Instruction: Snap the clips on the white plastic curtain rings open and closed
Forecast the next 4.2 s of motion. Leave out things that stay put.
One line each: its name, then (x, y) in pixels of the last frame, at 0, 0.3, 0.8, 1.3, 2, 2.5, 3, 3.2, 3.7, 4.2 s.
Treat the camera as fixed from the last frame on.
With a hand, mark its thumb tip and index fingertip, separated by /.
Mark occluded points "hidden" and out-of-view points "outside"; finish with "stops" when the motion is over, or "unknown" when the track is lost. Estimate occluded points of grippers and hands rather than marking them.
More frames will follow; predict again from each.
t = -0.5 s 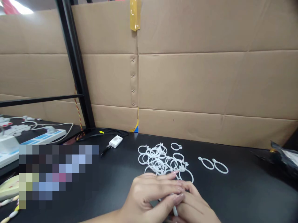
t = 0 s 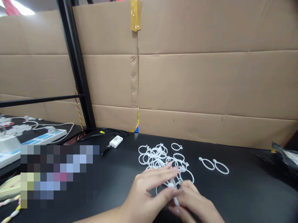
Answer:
white plastic curtain ring: (174, 195) (199, 160) (206, 165) (215, 170) stops
white plastic curtain ring: (186, 177) (186, 177) (187, 177) (188, 181) (174, 188) (174, 189) (173, 189) (172, 189) (175, 191) (176, 195)
left hand: (175, 189)/(180, 173) (162, 164)/(165, 154) (162, 165)/(168, 161) (162, 165)/(169, 163) (175, 182)/(181, 178) (173, 178)/(177, 170) (171, 182)/(178, 174) (169, 180)/(178, 171) (173, 186)/(179, 173) (173, 188)/(181, 182)
right hand: (173, 197)/(174, 208) (198, 165)/(201, 173) (191, 170)/(190, 168) (186, 174)/(189, 176) (174, 187)/(175, 186) (176, 193)/(171, 186) (173, 196)/(173, 195) (171, 196)/(171, 191) (174, 199)/(172, 209) (171, 204)/(177, 170)

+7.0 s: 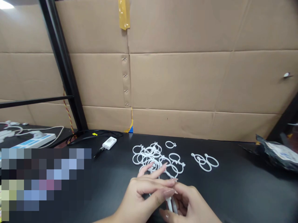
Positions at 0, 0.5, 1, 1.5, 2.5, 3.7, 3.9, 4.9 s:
white plastic curtain ring: (169, 204) (169, 204) (168, 202) (171, 206) (172, 220) (168, 186) (169, 184) (174, 207)
left hand: (171, 192)/(179, 193) (172, 193)/(179, 196) (171, 187)/(177, 204) (174, 207)/(179, 205) (172, 215)/(187, 216) (173, 202)/(176, 175) (173, 200)/(172, 172) outside/(182, 213)
right hand: (163, 214)/(157, 200) (162, 217)/(155, 199) (162, 214)/(154, 200) (164, 217)/(171, 207) unknown

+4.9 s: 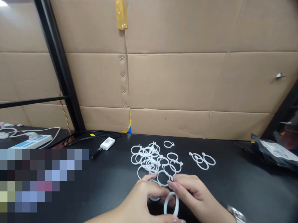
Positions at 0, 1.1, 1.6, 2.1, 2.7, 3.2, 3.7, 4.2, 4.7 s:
white plastic curtain ring: (171, 205) (173, 208) (164, 180) (189, 153) hidden hidden hidden (204, 176) (204, 176)
white plastic curtain ring: hidden hidden hidden (169, 171) (169, 171) (169, 171) (173, 174) (169, 192) (165, 184)
white plastic curtain ring: (175, 167) (175, 167) (175, 167) (175, 167) (175, 167) (182, 170) stops
left hand: outside/(180, 211) outside/(179, 215) (165, 191)/(165, 170) (161, 186)/(161, 161) (160, 187)/(166, 166) (159, 186)/(167, 173) (158, 188)/(163, 161) (169, 199)/(172, 171) (164, 188)/(167, 169)
right hand: (170, 182)/(173, 207) (171, 180)/(179, 211) (164, 183)/(171, 189) (185, 153)/(191, 161) (184, 162)/(184, 161) (179, 173)/(182, 174) (175, 164)/(181, 176) (170, 177)/(175, 189) (167, 173)/(170, 184)

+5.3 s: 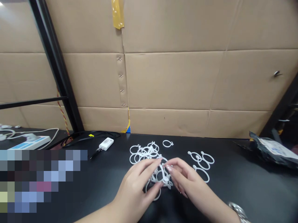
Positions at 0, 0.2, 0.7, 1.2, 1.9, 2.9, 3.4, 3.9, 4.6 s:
white plastic curtain ring: (162, 175) (158, 173) (160, 176) (157, 174) (154, 169) (160, 181) (160, 185) (158, 180) (159, 183)
left hand: (157, 180)/(162, 162) (156, 179)/(157, 165) (156, 181)/(164, 170) (157, 177)/(162, 174) (159, 170)/(160, 168) (156, 175)/(160, 181) (153, 176)/(160, 178) (153, 177)/(157, 185) (152, 181)/(162, 180)
right hand: (168, 167)/(166, 172) (166, 174)/(163, 167) (164, 178)/(163, 176) (165, 177)/(164, 175) (161, 186)/(162, 178) (162, 182)/(162, 196) (162, 188)/(165, 194) (162, 180)/(164, 189) (162, 178)/(171, 194)

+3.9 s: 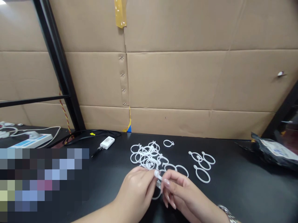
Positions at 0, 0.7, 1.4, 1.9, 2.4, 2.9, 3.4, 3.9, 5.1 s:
white plastic curtain ring: (159, 180) (161, 182) (160, 178) (160, 181) (162, 187) (163, 189) (188, 152) hidden (191, 167)
white plastic curtain ring: (170, 170) (170, 170) (170, 170) (170, 170) (170, 170) (170, 170) (170, 170) (170, 170) (160, 185)
left hand: (154, 176)/(158, 184) (154, 181)/(163, 180) (152, 177)/(161, 183) (154, 180)/(163, 185) (155, 187)/(165, 184) (156, 191)/(165, 182) (158, 178)/(163, 161) (157, 178)/(164, 162) (157, 178)/(163, 181)
right hand: (164, 180)/(165, 188) (164, 177)/(172, 193) (166, 177)/(164, 189) (165, 176)/(172, 198) (165, 181)/(176, 204) (164, 184)/(173, 211) (186, 151)/(191, 161) (175, 170)/(175, 168) (164, 196)/(165, 200)

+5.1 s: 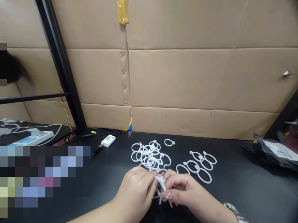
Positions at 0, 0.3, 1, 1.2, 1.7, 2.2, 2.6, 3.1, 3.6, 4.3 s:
white plastic curtain ring: (162, 184) (162, 176) (163, 178) (163, 180) (163, 180) (162, 177) (163, 184) (162, 177) (162, 182) (161, 185)
left hand: (158, 177)/(164, 180) (158, 177)/(165, 171) (157, 176)/(165, 176) (156, 177)/(165, 176) (157, 178)/(166, 173) (156, 176)/(163, 179) (156, 180)/(163, 183) (156, 173)/(157, 192) (157, 178)/(165, 177) (157, 181)/(165, 176)
right hand: (165, 195)/(166, 199) (168, 177)/(168, 189) (167, 176)/(171, 197) (167, 176)/(173, 197) (167, 174)/(171, 194) (167, 176)/(169, 195) (166, 180)/(175, 199) (166, 179)/(162, 194) (166, 183)/(171, 207) (165, 185)/(164, 205)

